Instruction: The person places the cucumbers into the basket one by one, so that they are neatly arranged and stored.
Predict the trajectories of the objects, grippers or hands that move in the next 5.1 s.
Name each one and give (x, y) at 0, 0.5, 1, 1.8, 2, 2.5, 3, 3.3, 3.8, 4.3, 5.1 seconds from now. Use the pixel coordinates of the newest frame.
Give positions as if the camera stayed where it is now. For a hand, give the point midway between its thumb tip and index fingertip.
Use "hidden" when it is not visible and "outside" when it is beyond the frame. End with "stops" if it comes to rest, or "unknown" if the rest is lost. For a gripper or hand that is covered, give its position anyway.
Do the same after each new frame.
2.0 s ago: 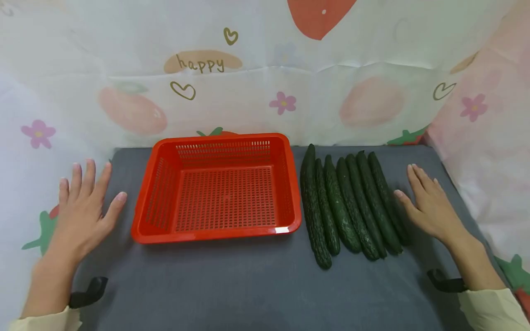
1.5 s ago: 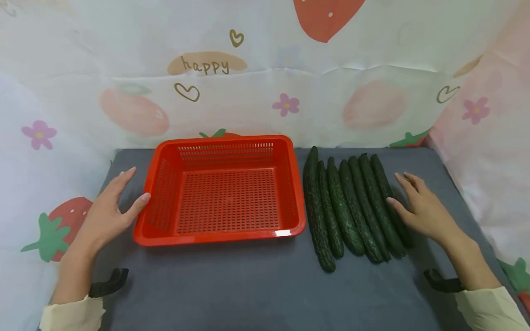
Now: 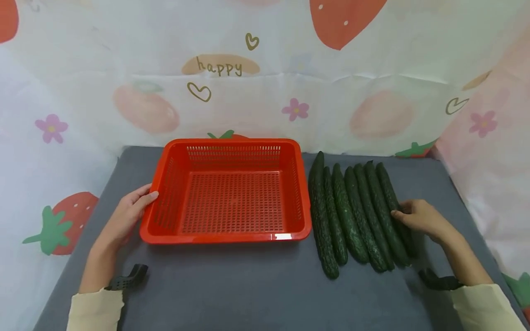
dark green cucumber: (397, 210) (396, 210) (397, 202) (377, 189) (363, 187) (338, 184) (312, 171) (297, 168) (268, 168) (237, 181) (229, 219)
right hand: (386, 206) (387, 206) (388, 202) (367, 191) (356, 190) (333, 188) (310, 180) (297, 177) (274, 180) (251, 189) (244, 190)

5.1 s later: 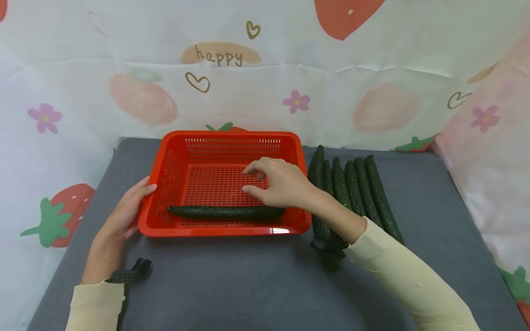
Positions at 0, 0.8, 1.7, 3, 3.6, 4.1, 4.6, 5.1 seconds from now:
right hand: (244, 183) (263, 177) (306, 176) (344, 186) (361, 194) (369, 193) (372, 199) (372, 203)

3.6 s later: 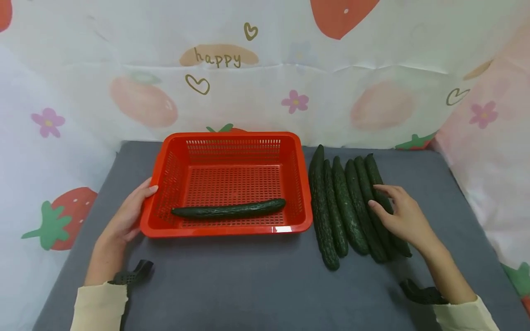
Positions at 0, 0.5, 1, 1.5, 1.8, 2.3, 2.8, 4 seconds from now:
dark green cucumber: (382, 197) (382, 197) (382, 197) (383, 203) (384, 203) (385, 203) (386, 204) (366, 188)
right hand: (361, 193) (370, 192) (373, 198) (373, 202) (373, 201) (374, 201) (377, 201) (355, 184)

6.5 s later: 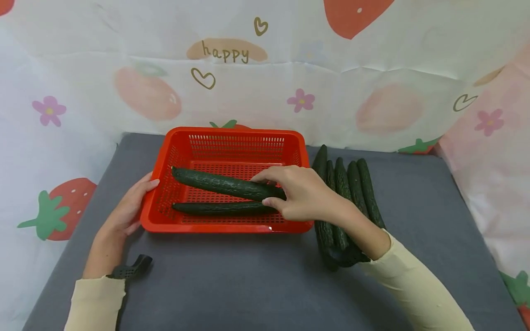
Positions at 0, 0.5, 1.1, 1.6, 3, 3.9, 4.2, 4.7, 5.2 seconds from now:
dark green cucumber: (238, 188) (235, 219) stops
dark green cucumber: (371, 200) (371, 200) (371, 200) (371, 200) (371, 200) (371, 200) (371, 200) (371, 200) (377, 211)
right hand: (256, 191) (250, 189) (281, 179) (296, 179) (342, 187) (361, 192) (362, 195) stops

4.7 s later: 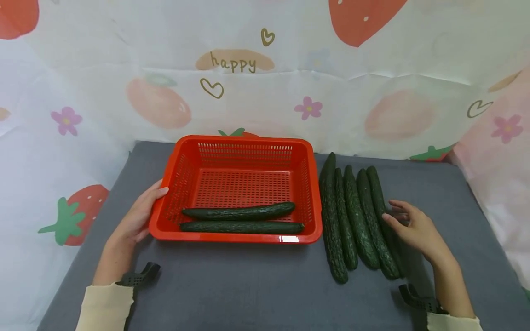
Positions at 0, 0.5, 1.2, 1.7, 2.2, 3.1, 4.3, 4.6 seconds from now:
dark green cucumber: (383, 219) (386, 220) (385, 220) (387, 219) (385, 220) (390, 207) (350, 189) (330, 183)
right hand: (374, 205) (370, 206) (370, 203) (370, 203) (371, 206) (376, 199) (340, 188) (327, 187)

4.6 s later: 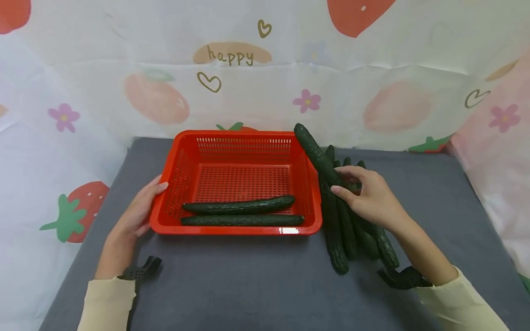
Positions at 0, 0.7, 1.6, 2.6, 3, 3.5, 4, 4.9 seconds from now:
dark green cucumber: (330, 175) (297, 169) (255, 170) (243, 195) stops
right hand: (326, 180) (295, 175) (263, 174) (242, 166) (252, 169) (268, 171) (280, 173) (312, 174)

